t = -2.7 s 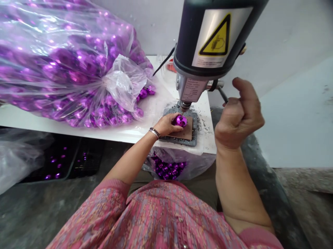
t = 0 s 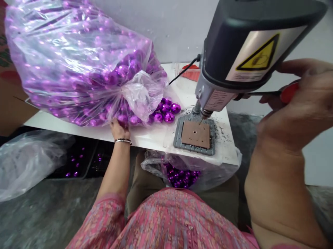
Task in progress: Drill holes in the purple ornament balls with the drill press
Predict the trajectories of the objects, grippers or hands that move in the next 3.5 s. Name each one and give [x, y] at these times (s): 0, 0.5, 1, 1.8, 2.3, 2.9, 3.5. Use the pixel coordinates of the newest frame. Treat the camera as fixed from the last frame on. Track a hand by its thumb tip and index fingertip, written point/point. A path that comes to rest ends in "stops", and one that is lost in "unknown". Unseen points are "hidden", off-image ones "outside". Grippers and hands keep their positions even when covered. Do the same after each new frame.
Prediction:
purple ornament ball: [169, 118] [169, 118] [174, 115] [195, 126] [201, 128] stops
drill press lever with red grip: [273, 93] [272, 94] [270, 94] [265, 72] [267, 71] [258, 105] [247, 113]
large plastic bag of purple balls: [86, 68] [102, 70] stops
left hand: [115, 114]/[114, 114] [152, 125]/[153, 121] [176, 119]/[172, 109] [191, 132]/[190, 121] [197, 136]/[199, 123] [198, 136]/[199, 122] [201, 137]/[200, 125]
right hand: outside/[270, 73] [322, 70]/[263, 79] [304, 77]/[267, 72] [317, 5]/[273, 39] [325, 1]/[271, 38] [271, 111]/[257, 91] [252, 121]/[242, 108]

